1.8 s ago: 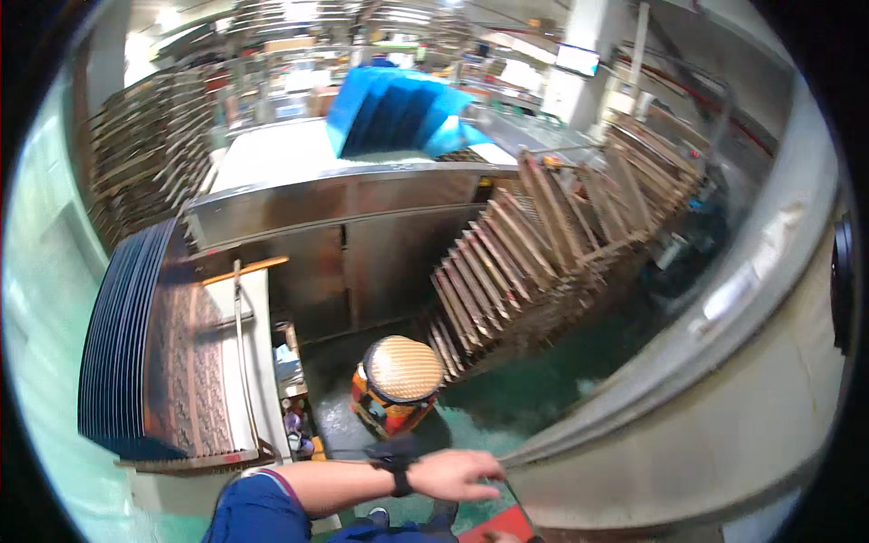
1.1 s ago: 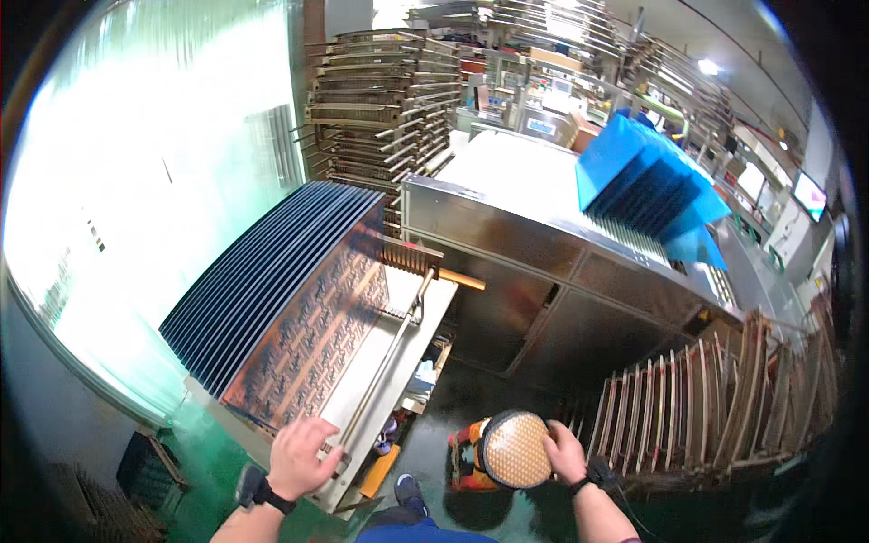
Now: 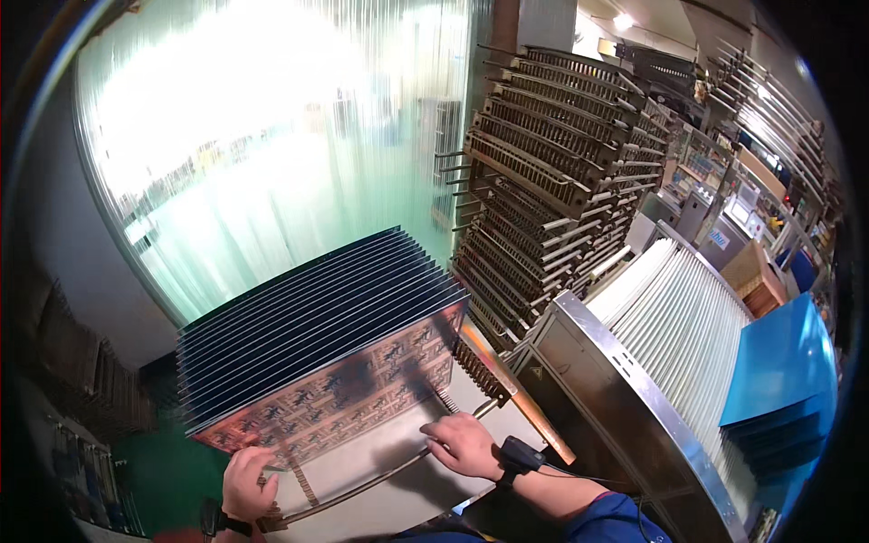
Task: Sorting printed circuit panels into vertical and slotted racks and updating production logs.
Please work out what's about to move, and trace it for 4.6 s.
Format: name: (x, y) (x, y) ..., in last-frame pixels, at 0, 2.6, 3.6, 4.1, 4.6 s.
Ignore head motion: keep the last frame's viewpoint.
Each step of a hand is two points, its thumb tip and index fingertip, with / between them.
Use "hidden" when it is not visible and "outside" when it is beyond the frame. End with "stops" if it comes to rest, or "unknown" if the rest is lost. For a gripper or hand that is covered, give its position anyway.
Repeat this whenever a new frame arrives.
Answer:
blue and copper circuit panel: (774, 361) (774, 361) (772, 346) (776, 339) (616, 188)
left hand: (276, 481)/(270, 464) (412, 507)/(390, 457) (405, 468)/(394, 451) (427, 475)/(415, 454) (284, 348)/(219, 272)
right hand: (438, 440)/(432, 429) (695, 370)/(712, 357) (774, 370)/(775, 366) (800, 359)/(801, 359) (810, 351)/(818, 329)

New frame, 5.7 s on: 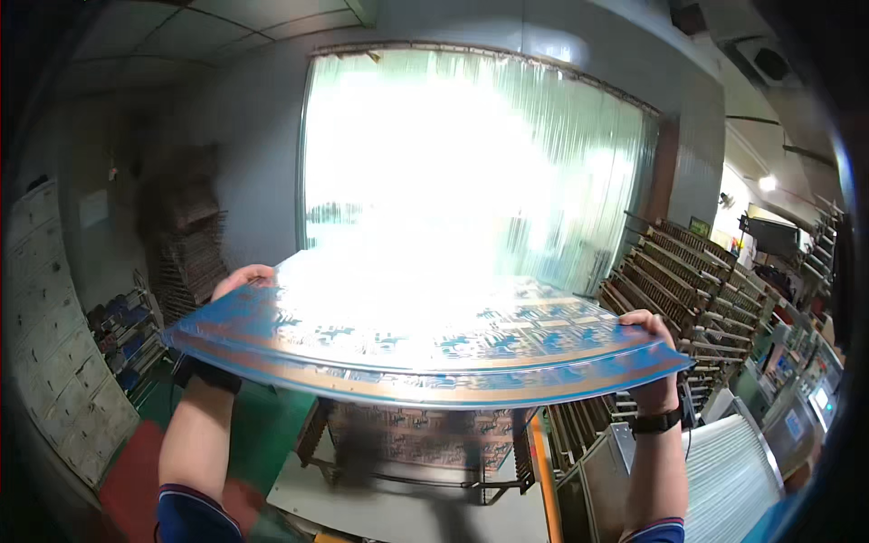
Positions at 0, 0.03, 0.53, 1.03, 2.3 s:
blue and copper circuit panel: (428, 326) (428, 330) (429, 321) (425, 332) (432, 347)
left hand: (255, 286)/(266, 274) (256, 292)/(268, 279) (283, 299)/(287, 294) (289, 311)/(294, 304) (302, 357)/(287, 342)
right hand: (658, 320)/(625, 321) (650, 327)/(620, 324) (611, 357)/(602, 338) (600, 402)/(602, 391) (538, 425)/(544, 423)

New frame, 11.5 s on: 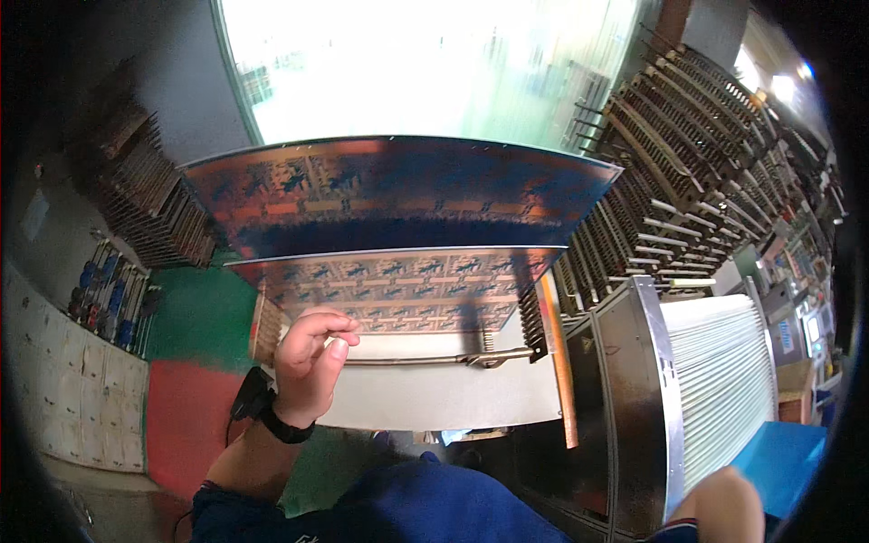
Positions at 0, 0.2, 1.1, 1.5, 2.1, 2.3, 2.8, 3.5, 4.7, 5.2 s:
blue and copper circuit panel: (405, 210) (405, 210) (435, 205) (400, 193) (397, 233) (397, 233) (397, 233) hidden hidden hidden
blue and copper circuit panel: (777, 464) (777, 464) (777, 464) (777, 464) (777, 464) (777, 464) (777, 464) (777, 464) (808, 436) (814, 329)
left hand: (346, 344)/(349, 324) (370, 338)/(373, 324) (338, 151)/(325, 135) (328, 147)/(292, 145) (345, 265)/(351, 221) (343, 273)/(351, 222) (425, 358)/(427, 327) (387, 341)/(410, 327) (406, 332)/(406, 320) unknown

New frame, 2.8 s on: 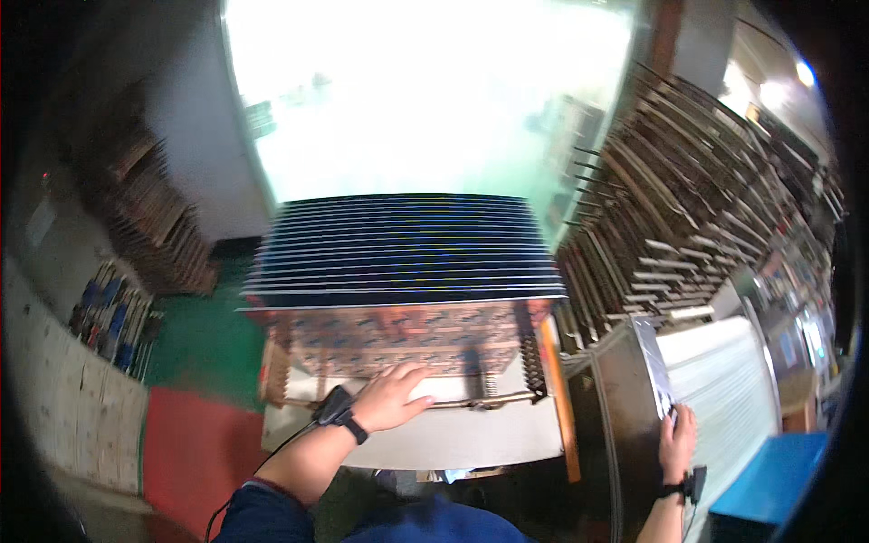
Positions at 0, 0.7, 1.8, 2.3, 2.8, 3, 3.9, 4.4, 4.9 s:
blue and copper circuit panel: (771, 478) (771, 478) hidden (808, 357) (703, 133) (576, 37) (379, 204) (368, 221) (397, 228)
left hand: (430, 400)/(431, 370) (390, 384)/(412, 370) (410, 375)/(409, 364) unknown

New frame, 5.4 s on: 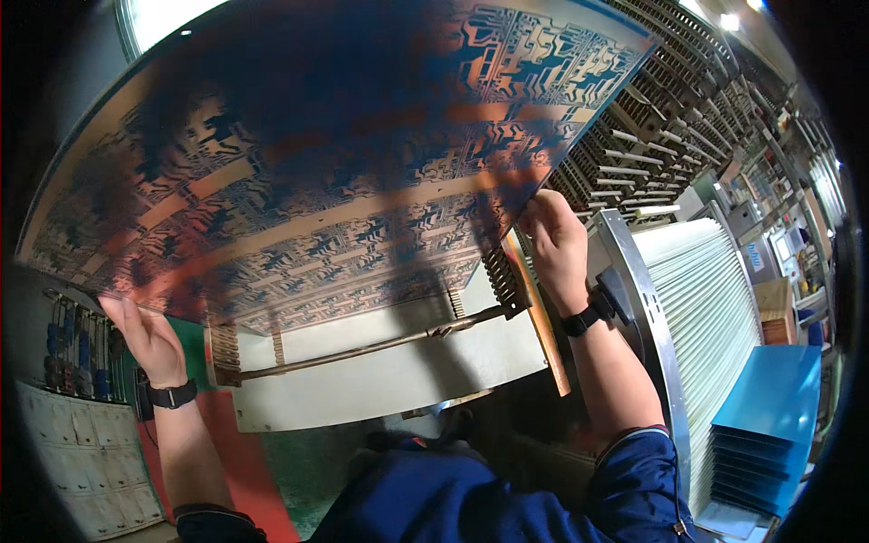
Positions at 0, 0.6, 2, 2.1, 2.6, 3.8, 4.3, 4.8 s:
blue and copper circuit panel: (339, 163) (353, 175) (327, 301) stops
left hand: (109, 301)/(100, 286) (126, 304)/(122, 285) (211, 349)/(193, 328) (240, 351)/(225, 334) (270, 363)/(254, 346) (289, 350)/(277, 329) (257, 359)/(265, 345) (392, 405)/(394, 403)
right hand: (532, 213)/(532, 200) (542, 220)/(545, 211) (657, 91)/(671, 10) (428, 30)/outside (294, 276)/(319, 196) (306, 282)/(306, 209) (467, 281)/(454, 213) (725, 449)/(738, 457)

